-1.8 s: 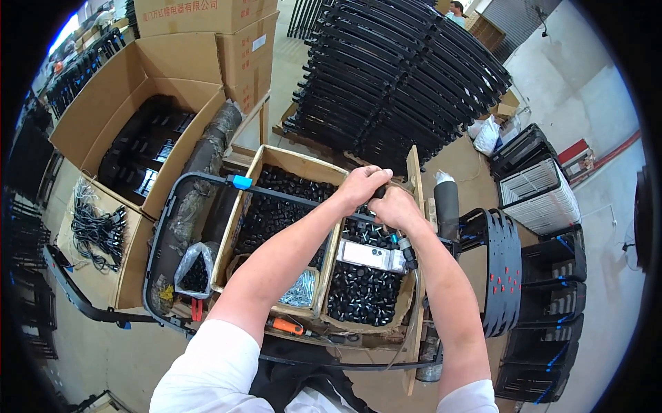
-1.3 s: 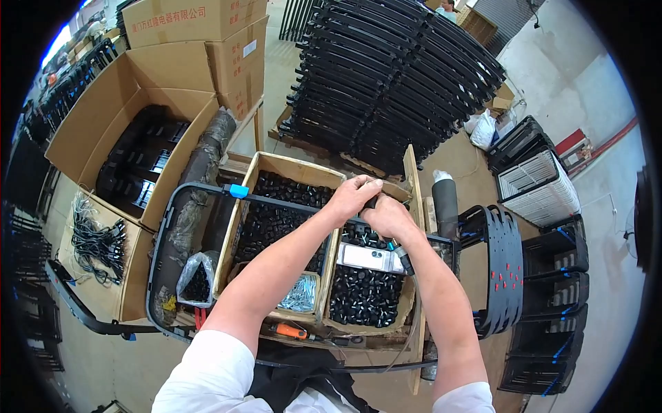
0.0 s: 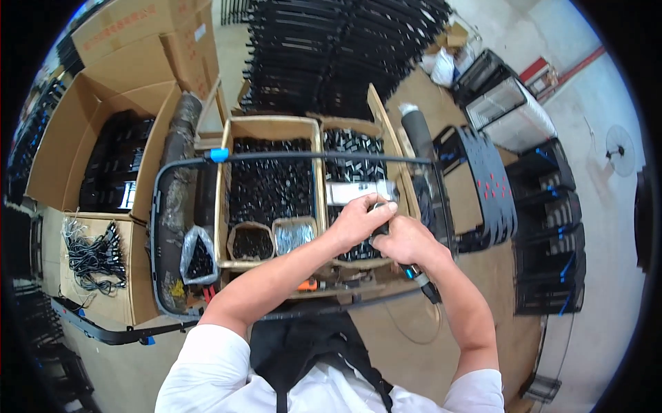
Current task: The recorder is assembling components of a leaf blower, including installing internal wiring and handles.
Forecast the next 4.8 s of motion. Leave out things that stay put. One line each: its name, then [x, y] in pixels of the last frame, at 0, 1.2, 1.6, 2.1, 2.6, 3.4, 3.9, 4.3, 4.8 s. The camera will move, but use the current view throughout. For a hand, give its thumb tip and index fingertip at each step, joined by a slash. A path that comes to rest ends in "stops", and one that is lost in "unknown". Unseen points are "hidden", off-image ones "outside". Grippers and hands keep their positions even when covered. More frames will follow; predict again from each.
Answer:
black pneumatic drill: [380, 219] [365, 314] [364, 312] [372, 312] [281, 273] [222, 221] [224, 216] stops
left hand: [389, 208]/[388, 213] [375, 304]/[373, 302] [375, 304]/[371, 300] [384, 309]/[380, 305] [270, 256]/[264, 256] [219, 201]/[220, 215] [220, 198]/[218, 209] stops
right hand: [376, 242]/[389, 249] [367, 330]/[370, 320] [368, 331]/[371, 321] [369, 329]/[369, 314] [284, 289]/[284, 252] [229, 238]/[228, 206] [229, 233]/[230, 200] [226, 232]/[231, 196] [228, 231]/[228, 212]

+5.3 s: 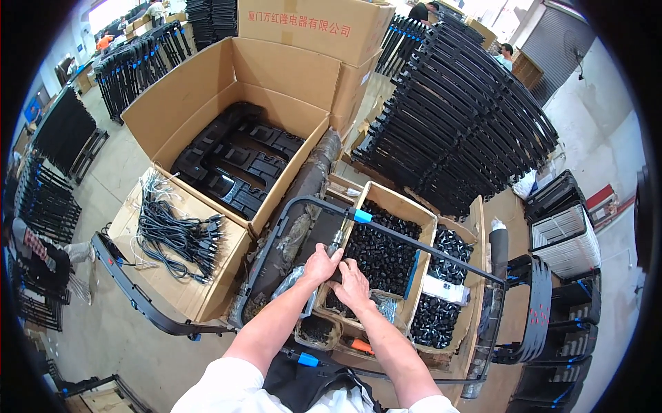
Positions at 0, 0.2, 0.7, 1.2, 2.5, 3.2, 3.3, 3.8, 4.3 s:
black pneumatic drill: [334, 260] [334, 264] [346, 268] [348, 266] [350, 262] [350, 266] [351, 267] [349, 293] [307, 392]
left hand: [341, 251]/[322, 249] [343, 256]/[323, 254] [352, 260]/[335, 257] [354, 258]/[336, 256] [359, 253]/[340, 246] [359, 258]/[341, 251] [359, 259]/[340, 251] [358, 282]/[338, 277] [316, 392]/[303, 385]
right hand: [332, 284]/[340, 268] [333, 288]/[342, 269] [344, 289]/[358, 265] [348, 287]/[361, 263] [352, 281]/[358, 260] [351, 288]/[356, 267] [351, 289]/[356, 268] [348, 315]/[357, 292] [311, 407]/[318, 388]

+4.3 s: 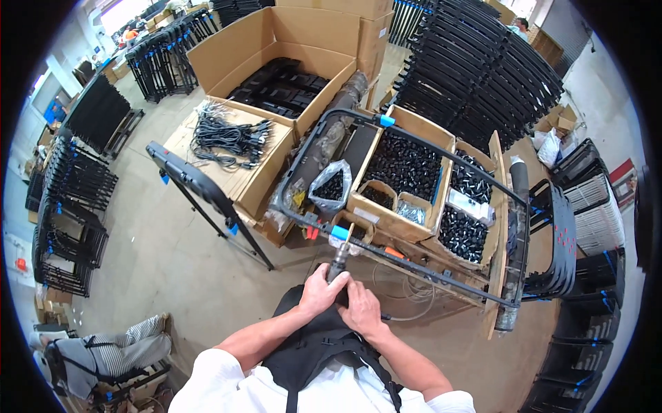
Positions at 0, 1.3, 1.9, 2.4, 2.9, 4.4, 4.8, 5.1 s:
black pneumatic drill: [337, 281] [316, 278] [320, 274] [318, 271] [315, 276] [329, 280] stops
left hand: [347, 274]/[334, 274] [322, 267]/[317, 272] [326, 265]/[316, 265] [327, 262]/[317, 263] [323, 267]/[314, 269] [338, 271]/[326, 270] stops
right hand: [341, 305]/[349, 276] [315, 300]/[330, 273] [319, 297]/[333, 269] [317, 294]/[324, 273] [315, 298]/[319, 281] [329, 303]/[343, 275] [331, 301]/[341, 275] [330, 301]/[336, 277]

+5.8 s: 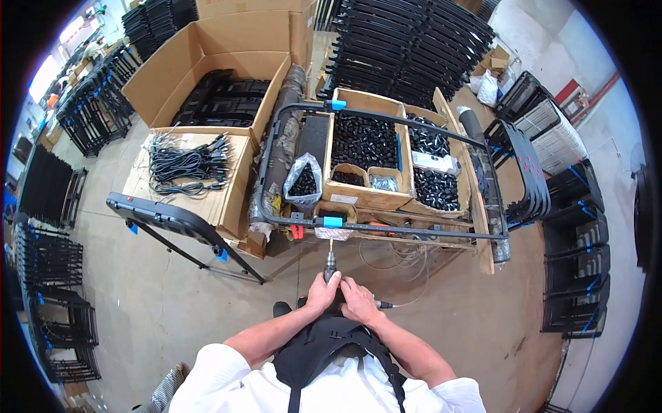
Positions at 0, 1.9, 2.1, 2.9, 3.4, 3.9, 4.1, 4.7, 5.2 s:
black pneumatic drill: [332, 283] [455, 244] [455, 240] [449, 236] [454, 239] stops
left hand: [339, 273]/[329, 278] [373, 252]/[367, 226] [399, 240]/[390, 230] [388, 228]/[379, 206] [302, 204]/[291, 188] [300, 206]/[293, 184] [280, 200]/[272, 179] [425, 193]/[423, 188] [428, 201]/[426, 195]
right hand: [344, 304]/[343, 283] [451, 258]/[458, 247] [448, 250]/[456, 241] [450, 247]/[453, 236] [448, 269]/[450, 256] [441, 251]/[438, 248] [445, 215]/[443, 212] [440, 203]/[441, 198] [502, 248]/[504, 240]

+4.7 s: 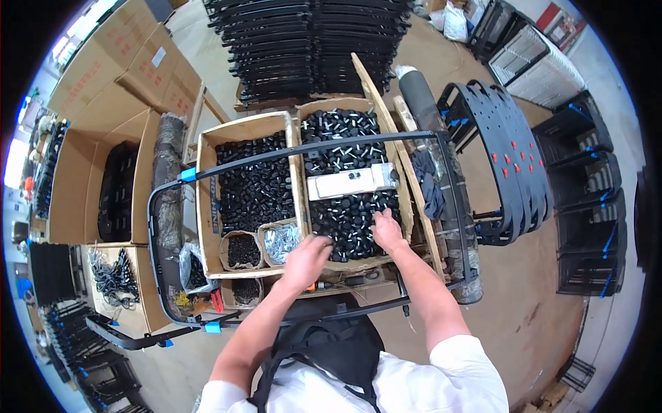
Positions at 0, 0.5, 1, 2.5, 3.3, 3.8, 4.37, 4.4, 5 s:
black threaded knob: hidden hidden [368, 199] [422, 125] [427, 129] stops
left hand: [325, 252]/[323, 242] [353, 233]/[350, 223] [373, 202]/[373, 199] [421, 128]/[425, 123] [423, 129]/[427, 125] [421, 129]/[429, 123] [401, 109]/[387, 91] [390, 100]/[375, 85] [407, 113]/[392, 95]
right hand: [374, 228]/[376, 219] [461, 292]/[465, 280] [456, 290]/[461, 282] [457, 281]/[467, 280] [456, 305]/[466, 299] [455, 300]/[464, 296] [454, 283]/[461, 295] stops

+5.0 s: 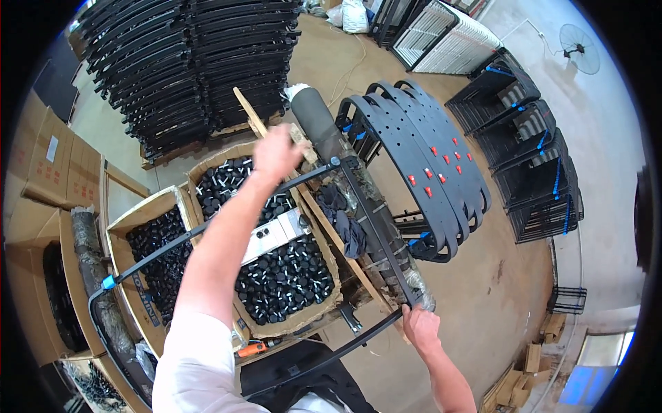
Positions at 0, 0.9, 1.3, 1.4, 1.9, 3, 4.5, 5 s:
black threaded knob: hidden hidden hidden hidden hidden [218, 226] [196, 217] [188, 224]
black threaded knob: hidden hidden hidden hidden hidden [213, 238] [224, 395] [250, 386]
left hand: [308, 145]/[288, 128] [225, 303]/[224, 298] [215, 312]/[213, 307] [211, 284]/[210, 279] [233, 197]/[231, 192] [220, 242]/[216, 239] [229, 400]/[222, 388] [256, 392]/[246, 380]
right hand: [405, 309]/[416, 315] [349, 161]/[347, 157] [345, 156]/[347, 155] [342, 160]/[344, 155] [333, 160]/[351, 163] [222, 227]/[214, 220] [188, 218]/[194, 208] [184, 223]/[195, 212]

